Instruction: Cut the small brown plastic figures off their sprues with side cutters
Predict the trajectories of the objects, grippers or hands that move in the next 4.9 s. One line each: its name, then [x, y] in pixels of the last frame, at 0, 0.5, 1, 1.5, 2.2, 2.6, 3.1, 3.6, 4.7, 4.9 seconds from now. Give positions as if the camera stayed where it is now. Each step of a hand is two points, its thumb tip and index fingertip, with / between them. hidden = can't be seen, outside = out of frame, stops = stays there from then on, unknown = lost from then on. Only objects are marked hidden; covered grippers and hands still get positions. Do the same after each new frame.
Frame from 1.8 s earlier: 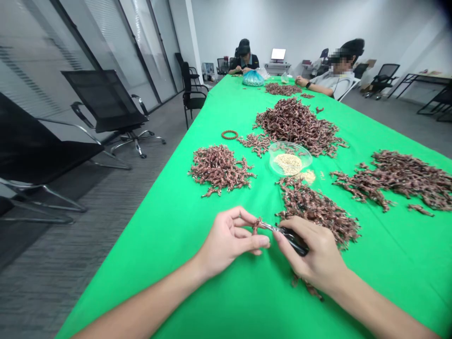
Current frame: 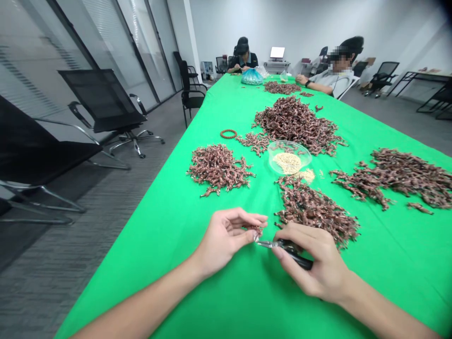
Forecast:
black-handled side cutters: [285, 250] [287, 245] [285, 251] [329, 216] [332, 193] [320, 205] [306, 230] [294, 240] [291, 236] [291, 237]
small brown plastic figure: [256, 234] [244, 214] [198, 181] hidden hidden hidden hidden hidden hidden hidden
small brown plastic figure: hidden hidden hidden hidden [277, 236] [270, 235] [258, 224] [253, 225] [261, 228] [261, 229]
left hand: [264, 235]/[261, 228] [255, 218]/[253, 211] [214, 181]/[207, 166] [221, 184]/[220, 178] [277, 248]/[277, 238] [275, 245]/[278, 240] [272, 233]/[270, 225] [268, 231]/[264, 222] [275, 250]/[260, 225] [274, 250]/[259, 225]
right hand: [278, 252]/[273, 243] [279, 246]/[276, 240] [277, 254]/[272, 248] [316, 211]/[310, 214] [346, 198]/[316, 203] [334, 201]/[316, 218] [298, 228]/[302, 246] [285, 241]/[282, 243] [283, 239]/[284, 223] [282, 240]/[286, 221]

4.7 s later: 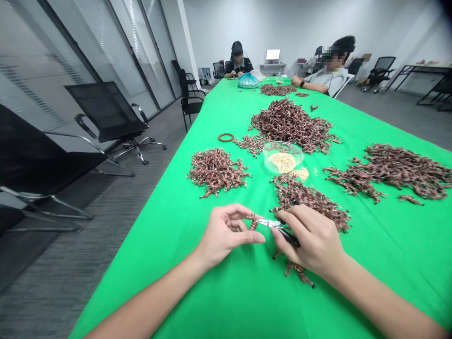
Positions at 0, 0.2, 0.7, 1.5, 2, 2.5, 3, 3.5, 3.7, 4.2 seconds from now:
black-handled side cutters: [282, 230] [282, 231] [281, 230] [280, 231] [280, 232] [280, 233] [280, 231] [280, 230] [280, 230] [280, 239]
right hand: [276, 233]/[276, 217] [275, 233]/[277, 216] [274, 230]/[277, 215] [273, 232]/[277, 218] [275, 233]/[278, 220] [272, 232]/[277, 222] [270, 229]/[271, 231] [271, 228]/[271, 229] [271, 229]/[271, 230] [270, 223]/[274, 256]

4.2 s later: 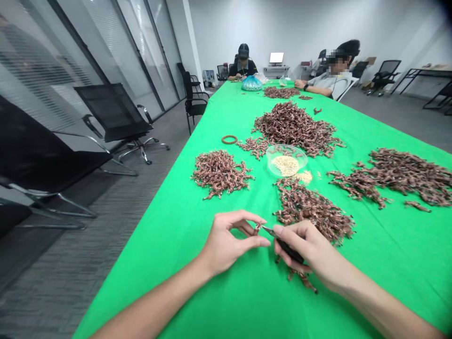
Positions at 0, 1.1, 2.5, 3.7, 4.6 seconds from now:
black-handled side cutters: [284, 243] [283, 237] [288, 233] [283, 237] [287, 234]
small brown plastic figure: [257, 229] [257, 228] [252, 217] [255, 221] [260, 221]
left hand: [272, 246]/[266, 224] [270, 247]/[260, 226] [263, 227]/[261, 212] [269, 233]/[265, 209] [268, 233]/[267, 211]
right hand: [274, 227]/[278, 259] [275, 237]/[280, 225] [280, 233]/[279, 226] [275, 235]/[274, 228] [279, 233]/[278, 224]

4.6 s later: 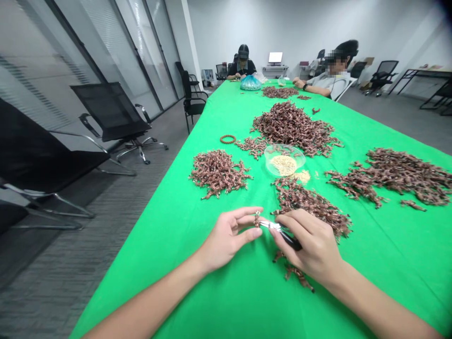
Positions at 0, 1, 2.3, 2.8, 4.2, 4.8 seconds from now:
small brown plastic figure: [257, 220] [257, 222] [256, 221] [255, 219] [237, 201] hidden
left hand: [264, 232]/[265, 211] [267, 236]/[263, 212] [266, 235]/[261, 211] [265, 232]/[259, 209] [246, 208]/[239, 195] [223, 189]/[213, 167]
right hand: [276, 233]/[275, 223] [272, 232]/[274, 239] [271, 230]/[272, 243] [272, 229]/[271, 237] stops

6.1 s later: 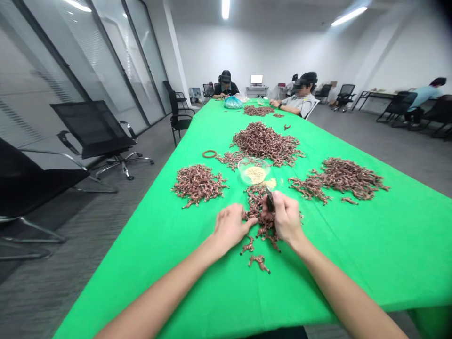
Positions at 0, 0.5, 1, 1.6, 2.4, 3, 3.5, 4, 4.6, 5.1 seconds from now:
black-handled side cutters: [270, 202] [263, 202] [260, 212] [251, 223] [250, 229] [250, 228] [253, 222] [253, 222] [250, 224] [249, 225]
small brown plastic figure: [247, 217] [223, 200] [226, 214] [229, 224] [229, 231] [231, 228] [226, 221] [224, 214] stops
left hand: [258, 220]/[246, 221] [231, 200]/[229, 197] [230, 210]/[232, 206] [232, 223]/[235, 219] [233, 231]/[240, 228] [234, 229]/[238, 222] [232, 224]/[235, 216] [229, 216]/[233, 201] [232, 222]/[238, 208] [232, 223]/[239, 208]
right hand: [275, 195]/[265, 207] [263, 200]/[262, 214] [253, 210]/[252, 218] [247, 224]/[244, 217] [245, 230]/[245, 219] [243, 229]/[245, 221] [248, 223]/[244, 217] [247, 224]/[243, 218] [245, 226]/[244, 217] [243, 227]/[244, 217]

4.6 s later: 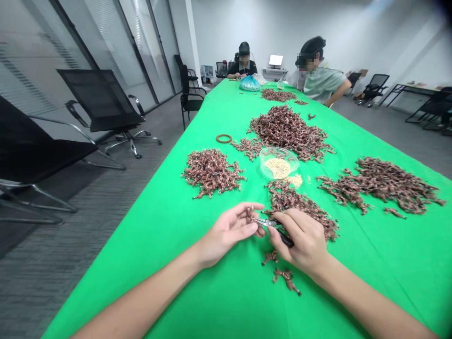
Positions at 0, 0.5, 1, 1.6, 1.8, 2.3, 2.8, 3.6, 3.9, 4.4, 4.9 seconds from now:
right hand: [271, 231]/[271, 219] [270, 231]/[271, 219] [270, 232]/[271, 228] [272, 229]/[270, 228] [270, 229]/[269, 228] [270, 231]/[269, 230] [271, 226]/[281, 257] [271, 234]/[274, 220] [270, 236]/[274, 222] [270, 236]/[273, 224] [270, 231]/[271, 231]

